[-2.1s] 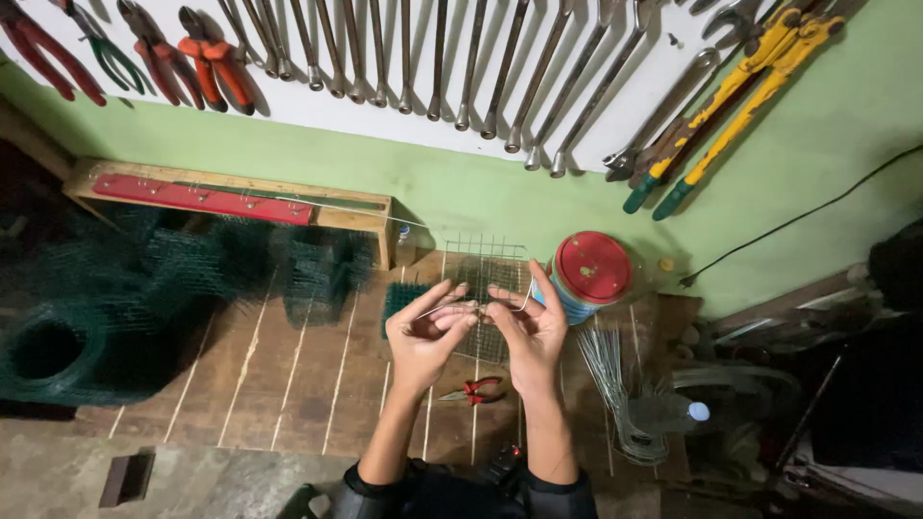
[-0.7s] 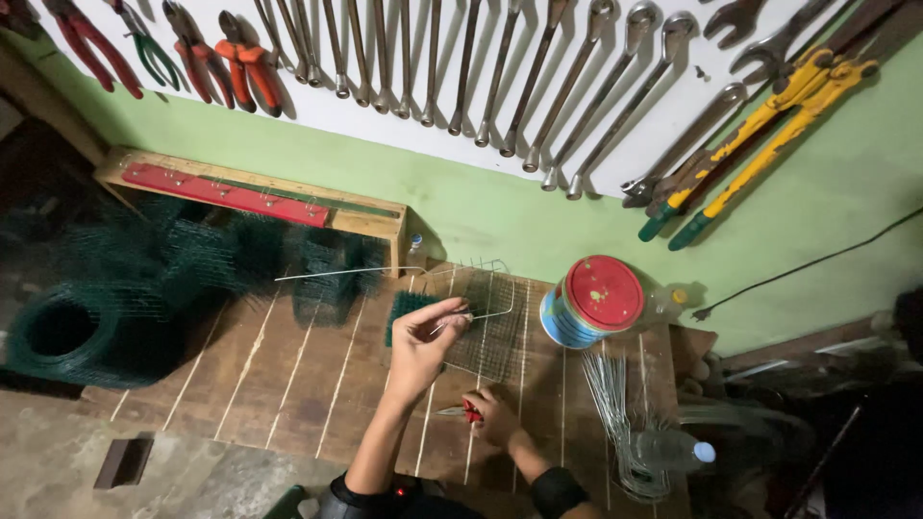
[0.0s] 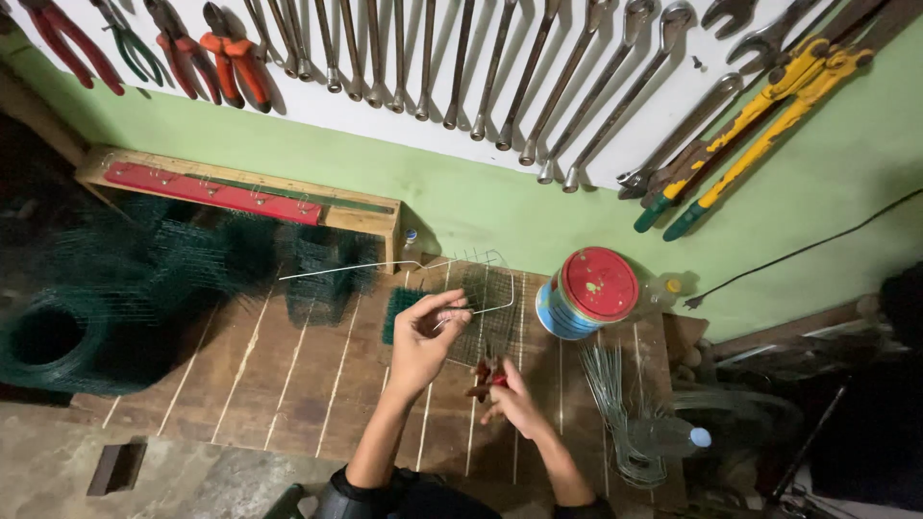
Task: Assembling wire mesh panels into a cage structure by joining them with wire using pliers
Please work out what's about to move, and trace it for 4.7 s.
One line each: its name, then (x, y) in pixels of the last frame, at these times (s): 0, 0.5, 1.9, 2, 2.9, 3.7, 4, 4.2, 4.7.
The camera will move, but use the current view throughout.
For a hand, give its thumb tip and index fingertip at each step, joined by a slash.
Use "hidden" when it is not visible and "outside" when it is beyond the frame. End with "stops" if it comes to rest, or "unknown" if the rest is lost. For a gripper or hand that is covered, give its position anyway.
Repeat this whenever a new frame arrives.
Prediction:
red-handled needle-nose pliers: (486, 378) (472, 349) (458, 340) (457, 343) (477, 337) (518, 314) (526, 304) (531, 302) (535, 306)
bent wire frame with small mesh panel: (473, 283) (458, 279) (449, 287) (451, 287) (467, 281) (485, 298) (492, 296) (496, 290) (502, 292)
left hand: (465, 319)/(462, 293) (449, 316)/(445, 290) (435, 322)/(432, 301) (436, 323)/(433, 302) (450, 319)/(449, 292) (470, 334)/(479, 309) (472, 330)/(482, 305) (476, 328)/(486, 302) (484, 328)/(493, 302)
right hand: (489, 385)/(490, 358) (472, 352)/(471, 333) (462, 350)/(460, 333) (462, 353)/(461, 334) (472, 348)/(484, 329) (499, 335)/(503, 307) (501, 329)/(503, 300) (504, 328)/(507, 299) (515, 331)/(521, 300)

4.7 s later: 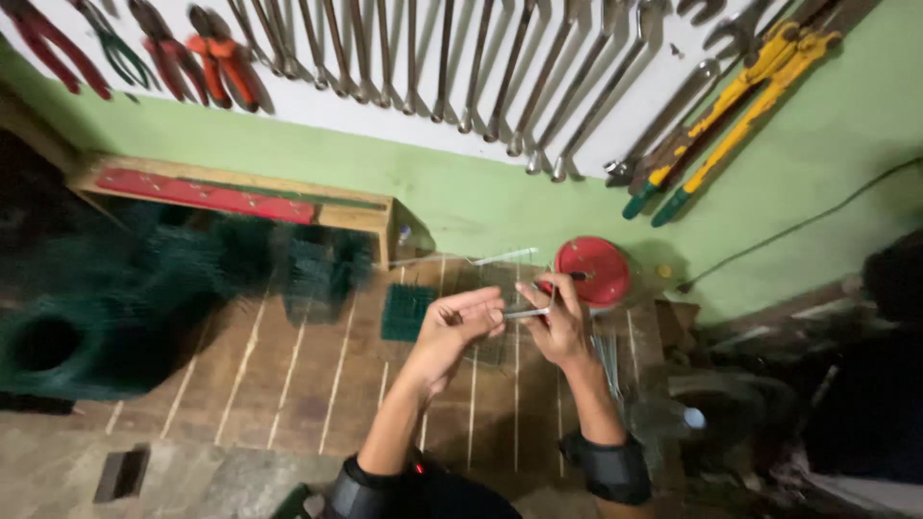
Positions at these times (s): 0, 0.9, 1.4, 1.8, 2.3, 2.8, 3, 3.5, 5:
red-handled needle-nose pliers: (537, 294) (522, 293) (480, 312) (466, 319) (489, 304) (485, 312) (478, 332) (476, 353) (523, 332)
bent wire frame with small mesh panel: (505, 281) (490, 279) (471, 274) (457, 270) (463, 292) (460, 295) (459, 293) (449, 290) (452, 328)
left hand: (490, 316)/(497, 291) (477, 319)/(478, 293) (462, 310)/(458, 295) (443, 313)/(441, 287) (435, 325)/(447, 305) (433, 331)/(441, 308) (438, 331)/(440, 313) (432, 327)/(429, 297) (442, 318)/(435, 269)
right hand: (518, 319)/(523, 289) (500, 318)/(504, 284) (481, 322)/(483, 309) (467, 329)/(476, 308) (467, 332)/(467, 297) (462, 339)/(464, 309) (459, 338)/(469, 317) (454, 353)/(471, 329) (502, 336)/(500, 331)

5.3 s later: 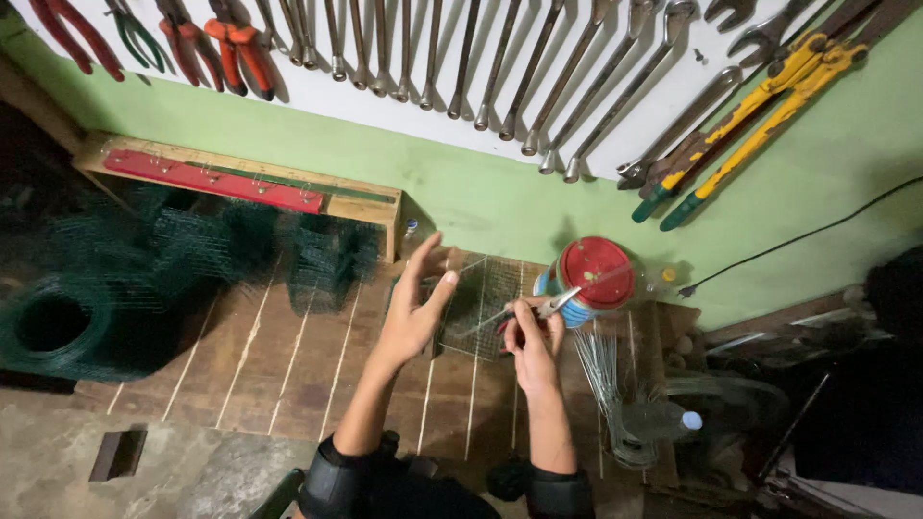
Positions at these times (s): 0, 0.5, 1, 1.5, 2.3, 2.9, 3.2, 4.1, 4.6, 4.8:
red-handled needle-nose pliers: (542, 311) (560, 329) (561, 332) (563, 332) (549, 321) (475, 330) (466, 334) (462, 338) stops
bent wire frame with small mesh panel: (476, 300) (503, 277) (505, 282) (506, 281) (490, 277) (452, 263) (433, 263) (426, 266) (435, 270) (437, 270)
left hand: (452, 278)/(438, 235) (481, 300)/(450, 249) (504, 328)/(507, 289) (509, 323)/(509, 288) (485, 311)/(485, 286) (456, 303)/(452, 278) (441, 302)/(434, 279) (433, 308)/(428, 283) (440, 310)/(434, 285) (441, 312)/(437, 289)
right hand: (518, 308)/(521, 306) (535, 314)/(545, 313) (537, 317)/(546, 316) (539, 318)/(548, 316) (534, 310)/(534, 305) (483, 325)/(470, 324) (464, 334)/(457, 323) (472, 336)/(458, 320) (467, 327)/(455, 325) (466, 325)/(455, 328)

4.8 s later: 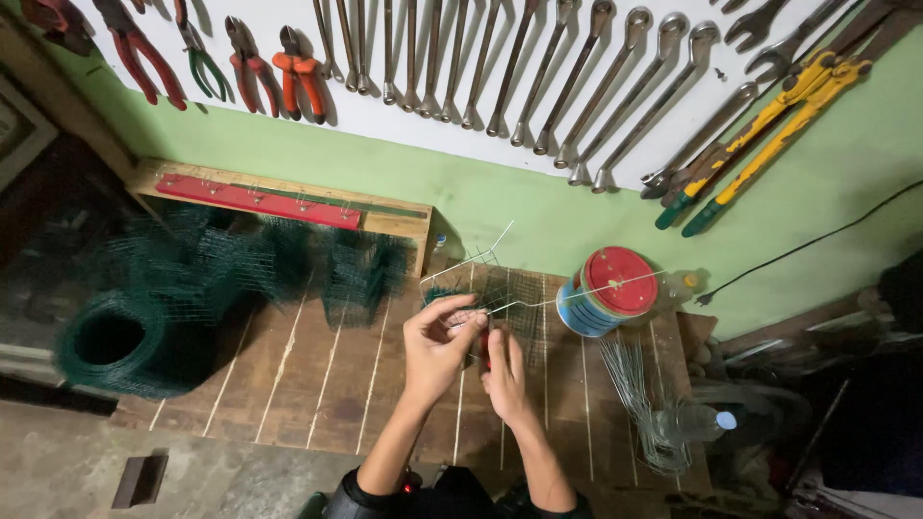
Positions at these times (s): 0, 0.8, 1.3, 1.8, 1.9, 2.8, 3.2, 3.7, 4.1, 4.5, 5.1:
red-handled needle-nose pliers: (487, 346) (489, 349) (505, 353) (521, 322) (520, 325) (536, 350) (552, 324) (573, 312) (563, 319) (540, 325) (572, 315)
bent wire frame with small mesh panel: (470, 280) (472, 279) (510, 293) (520, 281) (510, 276) (534, 290) (527, 283) (542, 292) (527, 287) (533, 294) (536, 296)
left hand: (479, 320)/(474, 298) (481, 321)/(476, 297) (492, 317)/(502, 306) (512, 305)/(515, 293) (520, 305)/(514, 288) (531, 318)/(540, 305) (532, 314)/(528, 289) (536, 324)/(538, 298) (536, 325)/(533, 308) (530, 320)/(534, 313) (528, 326)/(532, 300)
right hand: (497, 334)/(484, 337) (502, 335)/(486, 339) (516, 330)/(500, 354) (521, 334)/(524, 311) (526, 329)/(522, 314) (547, 317)/(533, 342) (545, 323)/(544, 319) (553, 325)/(559, 304) (550, 324)/(554, 305) (541, 327)/(528, 319) (544, 335)/(558, 309)

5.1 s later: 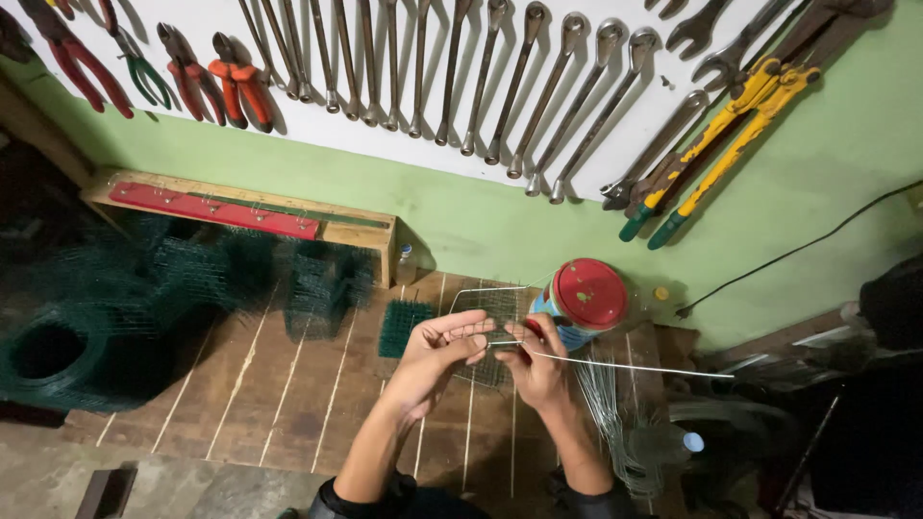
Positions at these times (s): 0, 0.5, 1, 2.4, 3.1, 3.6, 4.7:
red-handled needle-nose pliers: (526, 330) (526, 331) (503, 341) (483, 372) (487, 377) (489, 380) (527, 369)
bent wire frame with small mesh panel: (489, 310) (489, 310) (471, 300) (443, 319) (445, 322) (451, 323) (487, 313)
left hand: (477, 341)/(484, 314) (480, 344)/(484, 317) (479, 339)/(475, 313) (434, 370)/(428, 322) (432, 377)/(429, 330) (435, 358)/(437, 326) (484, 358)/(487, 321)
right hand: (496, 351)/(513, 324) (496, 353)/(512, 324) (493, 344)/(501, 332) (488, 349)/(475, 340) (490, 356)/(479, 347) (488, 358)/(479, 352) (531, 347)/(521, 344)

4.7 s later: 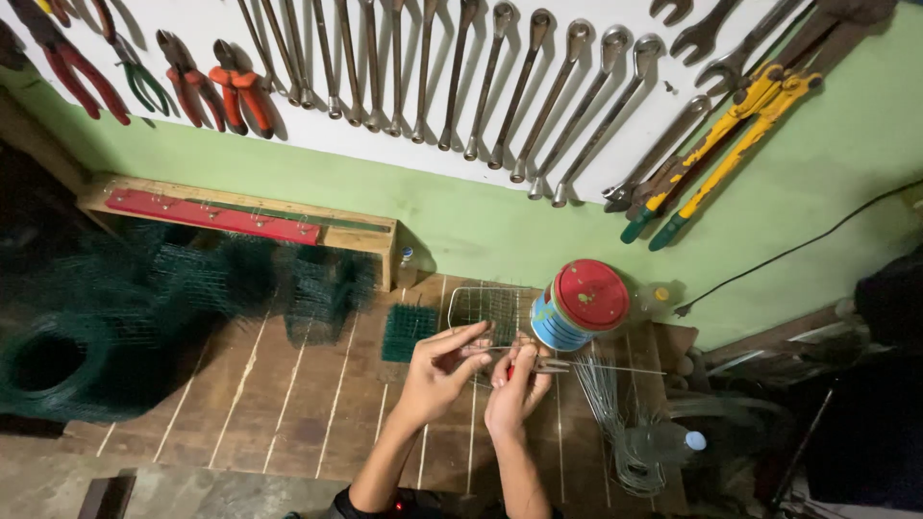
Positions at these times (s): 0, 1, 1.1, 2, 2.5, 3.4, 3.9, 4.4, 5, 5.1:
bent wire frame with small mesh panel: (487, 314) (485, 313) (481, 311) (473, 309) (459, 313) (454, 307) (449, 306) (452, 297) stops
left hand: (486, 359)/(488, 322) (478, 343)/(479, 315) (473, 341)/(472, 313) (484, 348)/(478, 318) (470, 340)/(467, 324) (475, 338)/(469, 318) (460, 335)/(463, 317) (458, 325)/(463, 312) (459, 328)/(458, 310) (456, 327)/(450, 300)
right hand: (531, 348)/(521, 344) (525, 344)/(512, 335) (529, 344)/(515, 333) (545, 351)/(530, 352) (529, 350)/(513, 350) (524, 348)/(507, 348) (517, 353)/(500, 355) (515, 349)/(498, 349) stops

